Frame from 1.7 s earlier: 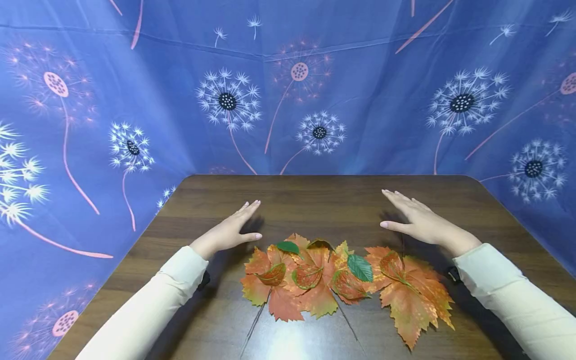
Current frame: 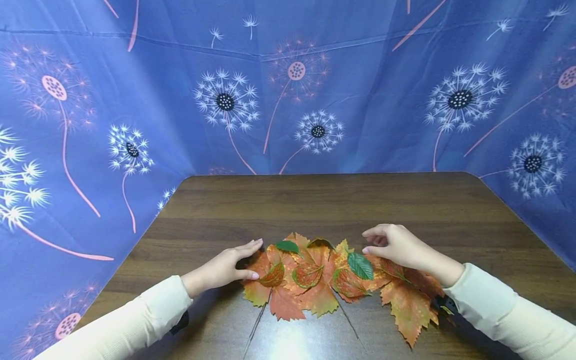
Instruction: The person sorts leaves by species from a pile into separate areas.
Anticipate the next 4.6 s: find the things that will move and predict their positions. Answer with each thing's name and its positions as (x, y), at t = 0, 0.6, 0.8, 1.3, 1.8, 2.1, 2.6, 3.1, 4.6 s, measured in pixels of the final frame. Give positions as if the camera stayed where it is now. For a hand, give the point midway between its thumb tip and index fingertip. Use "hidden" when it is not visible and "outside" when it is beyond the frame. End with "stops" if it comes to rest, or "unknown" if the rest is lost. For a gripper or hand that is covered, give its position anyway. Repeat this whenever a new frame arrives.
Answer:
small green leaf: (360, 266) (359, 265) (359, 266) (356, 265) (354, 258) (355, 249) (357, 233) (360, 218) (393, 190)
right hand: (369, 245) (367, 266) (365, 268) (364, 264) (361, 255) (362, 247) (364, 231) (368, 216) (405, 188)

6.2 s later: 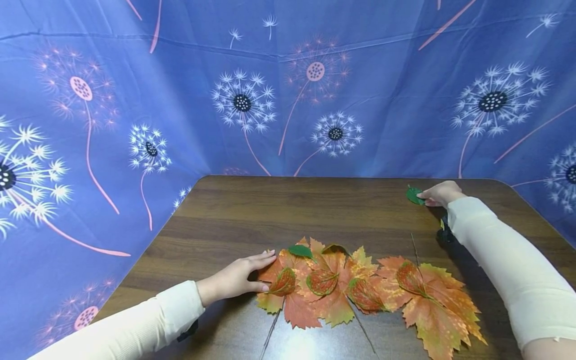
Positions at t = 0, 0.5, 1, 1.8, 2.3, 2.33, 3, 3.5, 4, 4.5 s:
right hand: (430, 195) (428, 195) (431, 186) (410, 183) (396, 187) (395, 187) (368, 193) (346, 201) (331, 209) (318, 221)

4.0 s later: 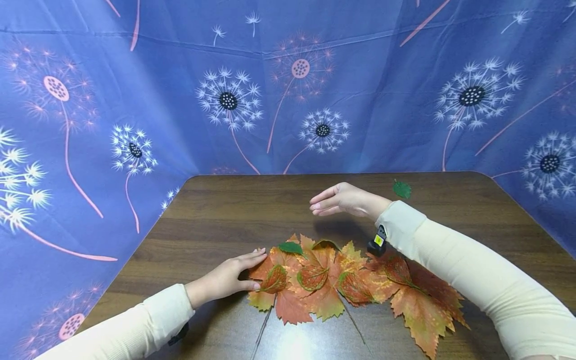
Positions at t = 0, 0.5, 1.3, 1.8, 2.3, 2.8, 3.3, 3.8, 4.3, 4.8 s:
small green leaf: (291, 248) (291, 248) (291, 248) (289, 250) (289, 251) (289, 251) (286, 248) (288, 233) (298, 216) (315, 204)
right hand: (320, 205) (307, 218) (297, 240) (297, 248) (297, 251) (294, 248) (292, 245) (295, 231) (307, 213) (326, 200)

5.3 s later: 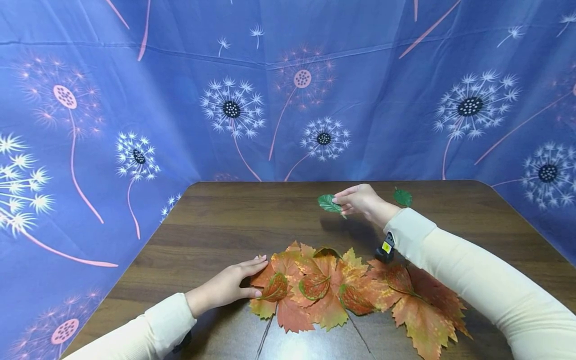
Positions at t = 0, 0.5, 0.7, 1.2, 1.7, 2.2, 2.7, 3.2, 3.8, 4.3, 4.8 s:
small green leaf: (330, 203) (350, 197) (353, 195) (361, 194) (374, 190) (396, 187) (408, 188) (414, 190) (417, 193) stops
right hand: (340, 200) (360, 194) (365, 192) (372, 192) (386, 185) (410, 182) (426, 183) (431, 185) (434, 188) (439, 190) (432, 190)

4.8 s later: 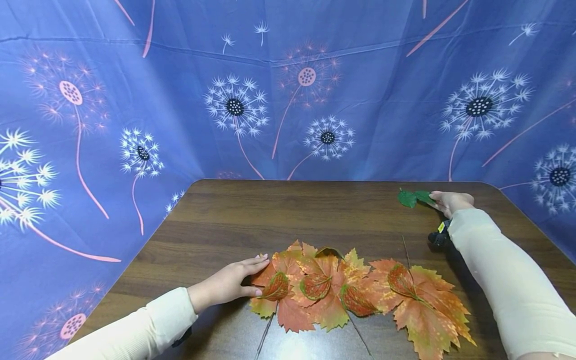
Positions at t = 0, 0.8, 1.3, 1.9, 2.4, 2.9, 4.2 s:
right hand: (438, 191) (449, 195) (449, 189) (445, 184) (445, 185) (442, 199) (413, 269)

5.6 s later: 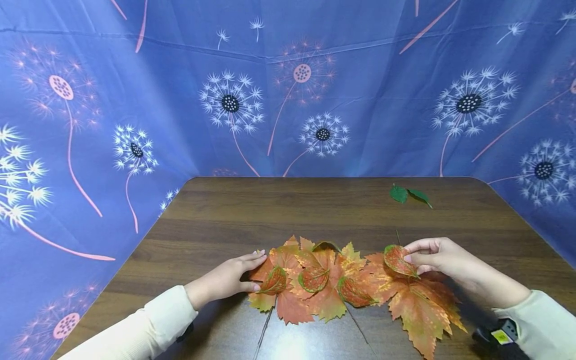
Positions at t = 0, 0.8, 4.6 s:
small orange leaf with green edge: (400, 261) (424, 239) (480, 231)
right hand: (411, 258) (439, 235) (462, 203)

